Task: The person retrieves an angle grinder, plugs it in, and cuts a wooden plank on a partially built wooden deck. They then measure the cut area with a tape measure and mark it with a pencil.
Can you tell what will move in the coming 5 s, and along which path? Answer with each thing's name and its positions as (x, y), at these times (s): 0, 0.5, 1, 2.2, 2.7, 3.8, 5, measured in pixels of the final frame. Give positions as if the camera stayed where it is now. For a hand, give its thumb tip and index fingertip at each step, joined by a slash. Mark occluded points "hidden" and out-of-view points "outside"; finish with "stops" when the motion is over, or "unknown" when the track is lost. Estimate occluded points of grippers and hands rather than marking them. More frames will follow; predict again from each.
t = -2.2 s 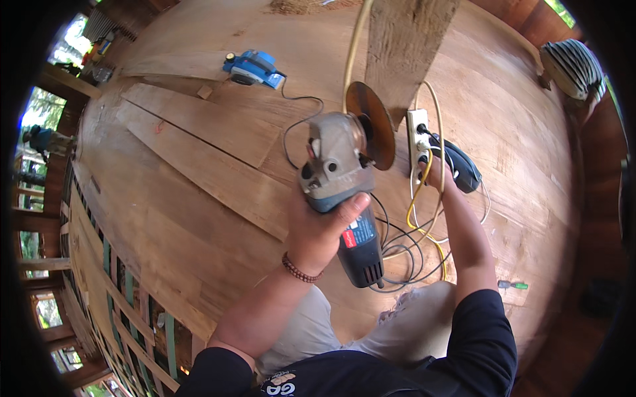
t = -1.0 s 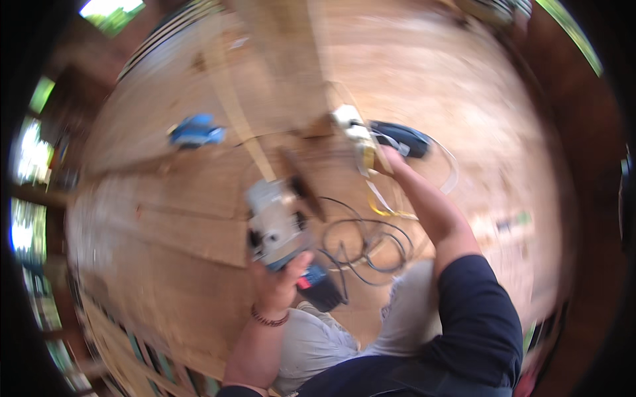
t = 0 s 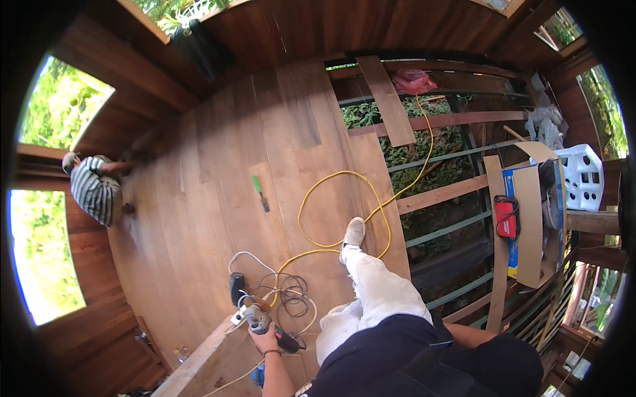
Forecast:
angle grinder: (266, 324) (239, 273) (219, 196) (348, 51) (362, 34) (374, 98) (364, 139)
left hand: (273, 322)/(252, 321) (252, 276)/(227, 272) (228, 201)/(211, 197) (347, 56)/(340, 45) (362, 37)/(362, 32) (338, 80)/(341, 84) (372, 101)/(372, 102)
right hand: (432, 334)/(431, 333) (429, 304)/(429, 304) (409, 245)/(410, 246) (367, 138)/(366, 144) (345, 65)/(362, 68) (377, 103)/(373, 99) (362, 134)/(363, 140)

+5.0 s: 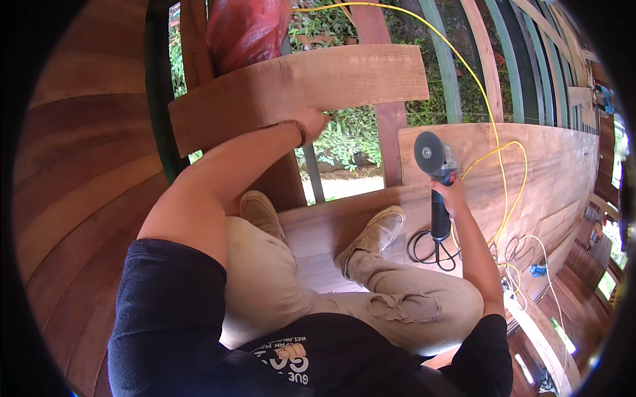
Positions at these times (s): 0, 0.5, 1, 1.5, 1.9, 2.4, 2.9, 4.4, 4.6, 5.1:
angle grinder: (440, 179) (433, 170) (433, 166) (433, 163) (432, 170) (431, 167) (431, 167) (432, 172) (430, 165) (433, 180)
left hand: (319, 131)/(315, 128) (313, 108)/(316, 106) (312, 110)/(317, 107) (312, 109)/(317, 106) (311, 109)/(317, 106) (313, 109)/(318, 106) stops
right hand: (432, 183)/(435, 177) (422, 171)/(429, 166) (423, 167)/(429, 163) (423, 164)/(429, 160) (423, 172)/(429, 167) (422, 166)/(429, 163) (422, 167)/(428, 163) (422, 172)/(430, 167) (421, 165)/(428, 162) (422, 179)/(430, 175)

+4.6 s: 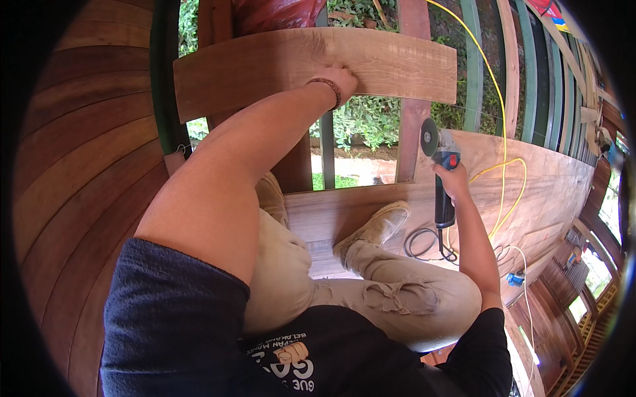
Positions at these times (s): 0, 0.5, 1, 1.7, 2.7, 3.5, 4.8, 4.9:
angle grinder: (443, 168) (443, 182) (444, 178) (443, 185) (440, 196) (440, 201) (476, 195) (480, 197)
right hand: (435, 166)/(441, 164) (434, 180)/(440, 177) (435, 176)/(442, 173) (433, 184)/(440, 180) (431, 195)/(437, 191) (429, 202)/(439, 199) (476, 189)/(471, 190) (484, 190)/(474, 190)

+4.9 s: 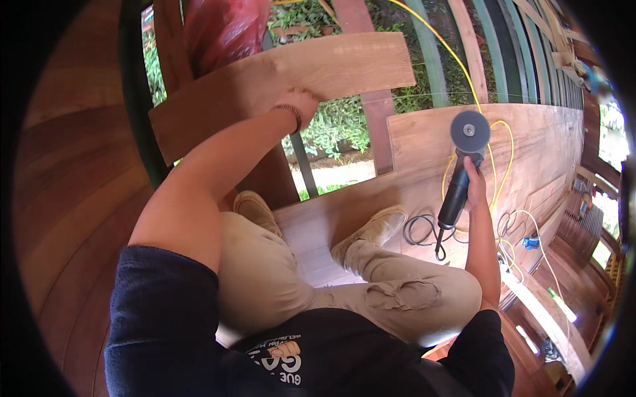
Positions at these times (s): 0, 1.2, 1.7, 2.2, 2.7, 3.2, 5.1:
angle grinder: (464, 167) (449, 184) (447, 185) (446, 184) (448, 188) (434, 180) (441, 169)
green-handled chisel: hidden (463, 273) (463, 273) (463, 273) (463, 273) hidden (450, 268)
left hand: (302, 108)/(306, 105) (374, 140)/(366, 133) (381, 147)/(373, 140) (373, 140)/(371, 140) (370, 139)/(364, 138) (414, 220)/(405, 216) (256, 86)/(254, 61)
right hand: (465, 159)/(457, 162) (451, 187)/(439, 179) (450, 191)/(439, 180) (449, 188)/(436, 178) (456, 191)/(438, 179) (452, 182)/(429, 174) (437, 263)/(436, 267)

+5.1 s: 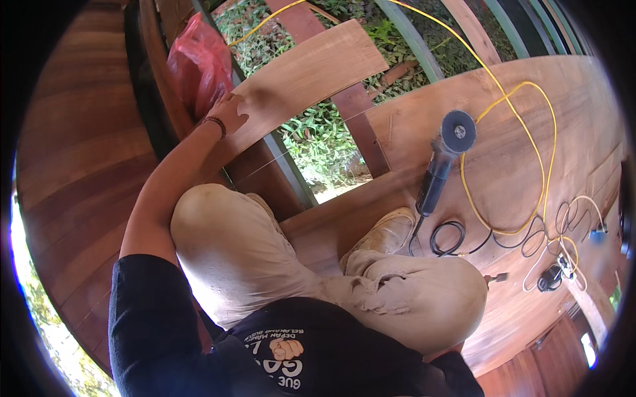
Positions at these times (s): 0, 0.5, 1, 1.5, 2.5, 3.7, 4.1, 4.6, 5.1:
green-handled chisel: (494, 279) (384, 184) (346, 153) (354, 147) (362, 150) (373, 160) (365, 166) (370, 170) (390, 177)
left hand: (244, 117)/(240, 97) (246, 135)/(233, 99) stops
right hand: (481, 273)/(482, 278) (427, 207)/(426, 187) (404, 170)/(407, 165) (416, 160)/(420, 153) (419, 170)/(422, 160) (424, 170)/(426, 166) (415, 183)/(417, 177) (421, 185)/(427, 179) (434, 188)/(436, 178)

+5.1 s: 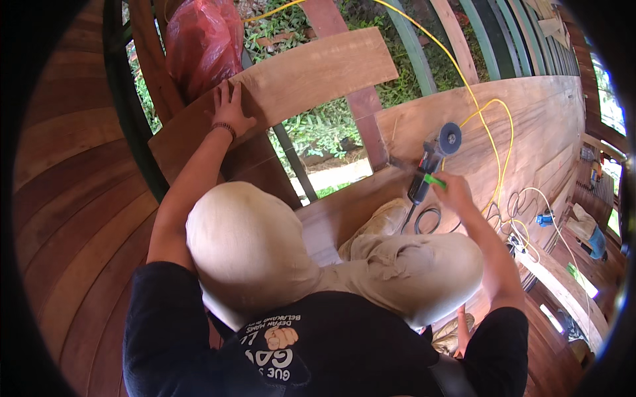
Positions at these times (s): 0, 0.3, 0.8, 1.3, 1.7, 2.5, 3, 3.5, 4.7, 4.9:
green-handled chisel: (417, 174) (412, 172) (403, 160) (408, 165) (396, 186) (426, 201) (433, 212) (430, 210) (404, 111) (425, 124)
left hand: (251, 121)/(237, 83) (248, 120)/(238, 83) (248, 122)/(238, 84) (250, 120)/(238, 85) (244, 123)/(236, 89) (265, 81)/(257, 79) (367, 163)/(363, 156) (367, 160)/(361, 159) (397, 128)/(394, 118) (415, 137)/(412, 125)
right hand: (433, 182)/(433, 173) (427, 186)/(426, 174) (421, 177)/(419, 174) (422, 176)/(421, 170) (400, 208)/(406, 194) (417, 214)/(422, 211) (421, 224)/(428, 225) (415, 220)/(428, 217) (432, 171)/(427, 169) (429, 172)/(426, 167)

